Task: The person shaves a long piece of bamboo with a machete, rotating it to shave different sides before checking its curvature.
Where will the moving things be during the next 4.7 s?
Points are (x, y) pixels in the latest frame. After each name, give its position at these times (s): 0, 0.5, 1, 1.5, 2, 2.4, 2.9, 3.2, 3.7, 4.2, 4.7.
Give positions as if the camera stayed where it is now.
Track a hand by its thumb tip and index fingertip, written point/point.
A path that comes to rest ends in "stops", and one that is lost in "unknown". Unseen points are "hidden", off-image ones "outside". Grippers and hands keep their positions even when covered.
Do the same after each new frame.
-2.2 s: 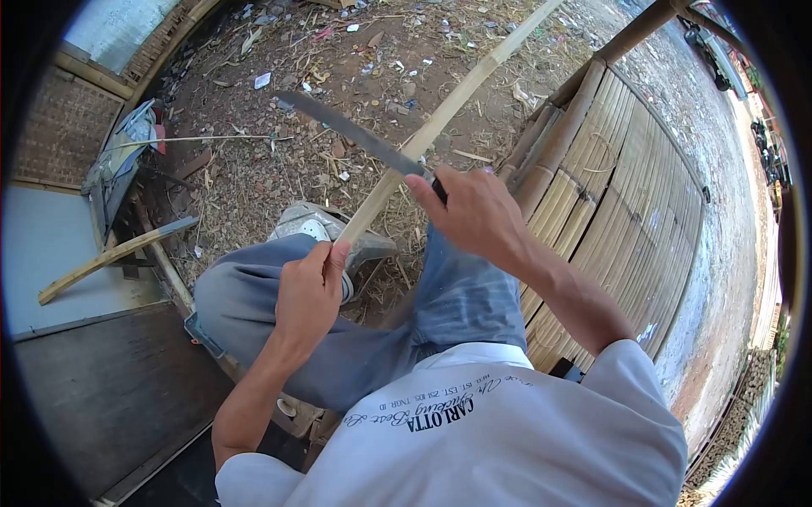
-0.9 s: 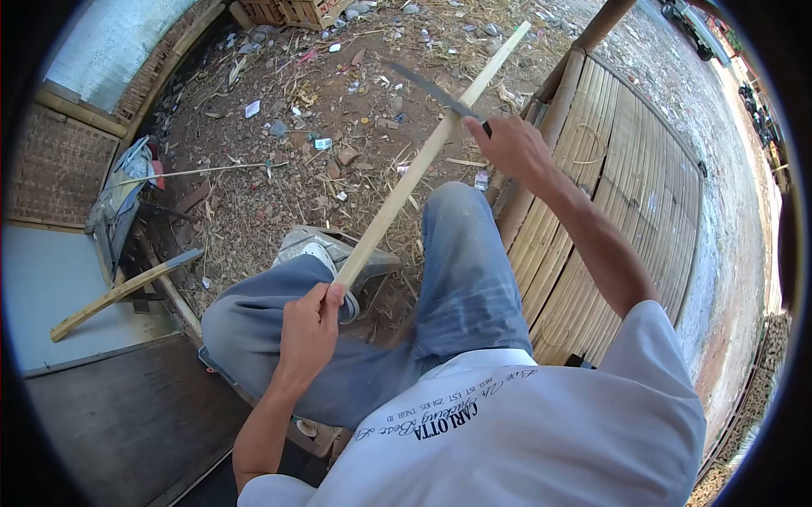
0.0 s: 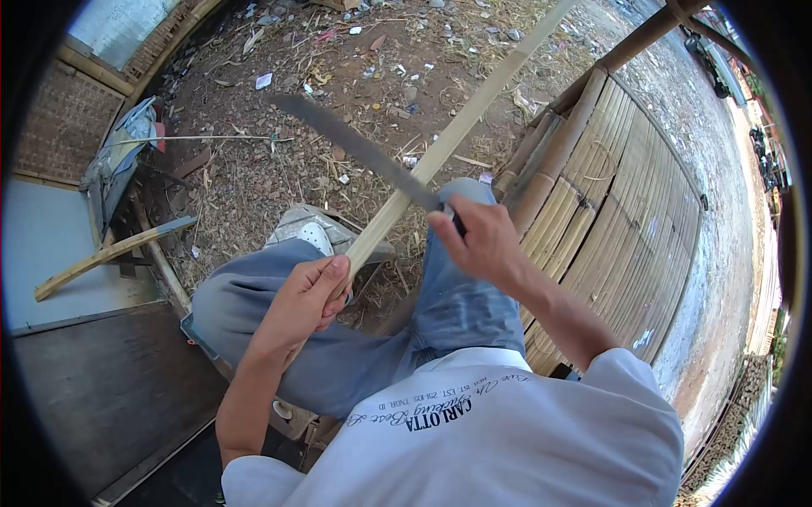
long pale bamboo strip: (430, 165) (410, 187) (403, 196) (416, 197) (428, 215) (419, 212) (417, 211) (400, 208) (411, 198) (439, 204) (402, 233)
machete with black handle: (378, 161) (481, 137) (393, 179) (383, 192) (525, 136) (501, 142) (475, 156) (335, 245) (355, 255) (507, 153) (514, 133)
left hand: (345, 253)/(348, 291) (350, 265)/(344, 284) (349, 273)/(341, 280) (350, 280)/(346, 289) (355, 284)/(351, 316) (361, 280)/(353, 310) (359, 294)/(349, 312) (356, 284)/(343, 296) (355, 286)/(343, 297) (377, 279)/(364, 293) (343, 308)/(334, 319)
right hand: (429, 216)/(459, 224) (498, 182)/(487, 207) (417, 222)/(447, 238) (418, 234)/(449, 244) (490, 155)/(486, 163) (442, 187)/(449, 175) (426, 201)/(432, 201) (385, 288)/(401, 271) (419, 280)/(433, 267) (477, 171)/(472, 174) (498, 138)/(492, 152)

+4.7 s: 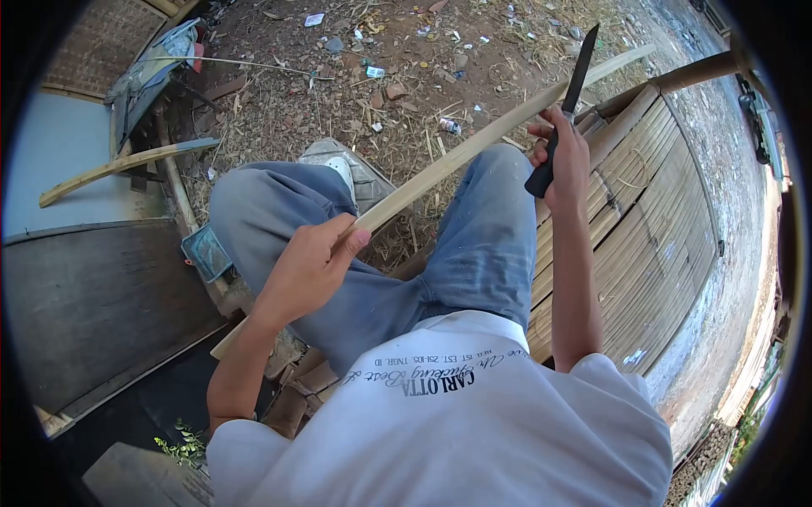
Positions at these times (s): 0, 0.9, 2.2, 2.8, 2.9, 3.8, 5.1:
long pale bamboo strip: (444, 166) (458, 137) (422, 147) (415, 149) (412, 143) (402, 147) (410, 150)
machete with black handle: (570, 104) (552, 113) (467, 104) (511, 80) (464, 102) (408, 113) (407, 148)
left hand: (367, 228)/(352, 240) (381, 203)/(377, 217) (362, 214)/(364, 244) (358, 255)/(351, 284) (367, 249)/(352, 268) (367, 219)/(355, 208) (337, 321)/(328, 310)
right hand: (554, 104)/(545, 117) (504, 126)/(498, 140) (476, 161)/(486, 162) (498, 144)/(507, 152) (480, 171)/(491, 179) (463, 164)/(473, 164) (487, 142)/(496, 147)

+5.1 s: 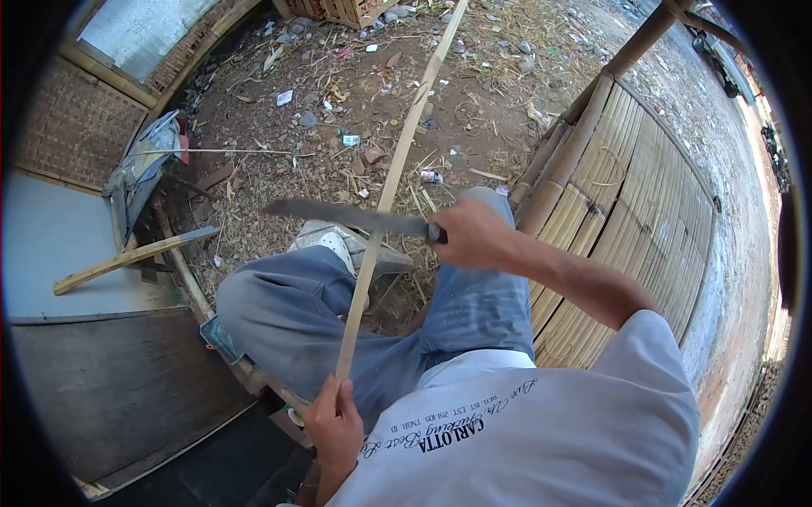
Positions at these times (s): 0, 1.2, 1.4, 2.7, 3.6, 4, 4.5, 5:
long pale bamboo strip: (379, 223) (434, 237) (422, 233) (429, 240) (406, 222) (410, 221) (402, 219) (404, 218)
machete with black handle: (378, 221) (506, 128) (499, 124) (502, 132) (371, 238) (449, 181) (429, 203) (408, 222)
left hand: (346, 382)/(337, 374) (356, 414)/(354, 418) (349, 393)/(350, 407) (358, 374)/(364, 400) (373, 281)/(368, 301) (373, 281)/(376, 310) (367, 280)/(372, 303) (370, 277)/(374, 300)
right hand: (446, 197)/(457, 198) (493, 125)/(469, 119) (465, 127)/(455, 120) (482, 139)/(473, 151) (420, 268)/(436, 258) (460, 193)/(457, 217) (443, 216)/(454, 242) (426, 239)/(440, 260)

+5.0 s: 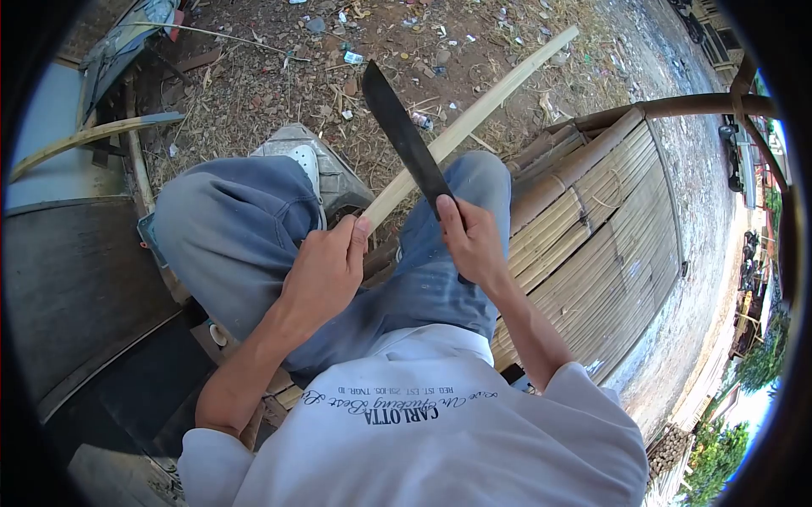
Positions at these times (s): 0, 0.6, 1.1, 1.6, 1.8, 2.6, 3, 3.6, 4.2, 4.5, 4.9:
long pale bamboo strip: (428, 160) (428, 158) (433, 153) (451, 157) (449, 163) (444, 171) (446, 169) (444, 173) (442, 172) (446, 175) (451, 175)
machete with black handle: (422, 165) (413, 168) (498, 119) (525, 154) (404, 178) (399, 180) (384, 197) (605, 153) (576, 148) (573, 148) (483, 172)
left hand: (366, 217)/(358, 244) (367, 218)/(357, 245) (372, 209)/(358, 247) (384, 210)/(369, 249) (383, 216)/(371, 252) (373, 235)/(367, 253) (383, 222)/(366, 251) stops
right hand: (440, 193)/(442, 219) (449, 185)/(446, 207) (501, 152)/(499, 135) (513, 204)/(505, 187) (433, 262)/(438, 230) (453, 238)/(463, 224) (449, 219)/(462, 211) (590, 182)/(562, 185) (570, 177)/(543, 196) (567, 178)/(544, 198) (545, 188)/(523, 213)

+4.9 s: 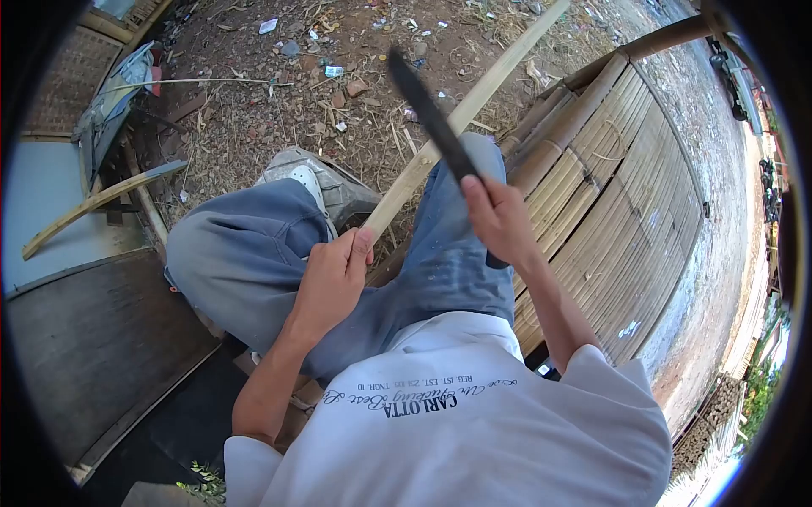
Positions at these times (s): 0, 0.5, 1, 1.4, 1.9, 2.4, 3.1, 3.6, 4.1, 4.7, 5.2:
machete with black handle: (453, 152) (537, 107) (576, 110) (555, 132) (440, 180) (546, 123) (415, 197) (471, 146) (582, 118) (582, 123) (545, 132)
right hand: (519, 153)/(504, 184) (487, 169)/(481, 198) (580, 141)/(556, 167) (550, 162)/(535, 188) (483, 189)/(481, 217) (519, 161)/(509, 190) (456, 199)/(465, 227) (536, 158)/(521, 189) (546, 155)/(535, 184) (501, 177)/(492, 198) (538, 161)/(524, 188)

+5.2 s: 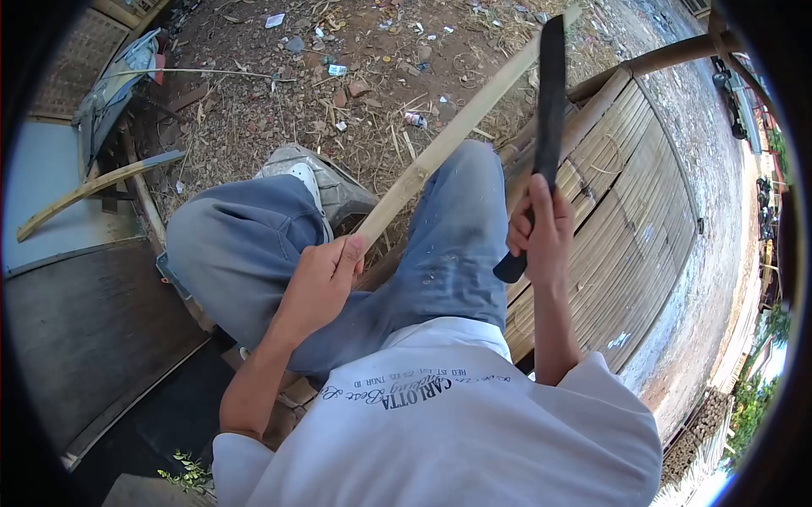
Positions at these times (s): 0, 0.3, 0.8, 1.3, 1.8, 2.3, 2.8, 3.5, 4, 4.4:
long pale bamboo strip: (419, 174) (423, 164) (431, 170) (442, 170) (423, 169) (435, 178) (432, 169) (423, 170) stops
machete with black handle: (548, 144) (435, 183) (590, 152) (453, 170) (613, 168) (480, 163) (455, 168) (380, 199) (387, 178) (378, 214)
left hand: (360, 231)/(349, 270) (370, 227)/(356, 267) (368, 234)/(355, 273) (380, 227)/(364, 265) (366, 235)/(354, 273) (367, 237)/(356, 274) (373, 228)/(360, 269) (370, 224)/(364, 262) (372, 228)/(367, 261) (372, 239)/(354, 253)
right hand: (539, 172)/(525, 199) (505, 192)/(494, 216) (572, 176)/(550, 199) (459, 206)/(465, 225) (574, 175)/(554, 201) (479, 202)/(477, 231) (457, 210)/(461, 227) (426, 237)/(435, 208) (425, 232)/(450, 219) (424, 248)/(453, 238)

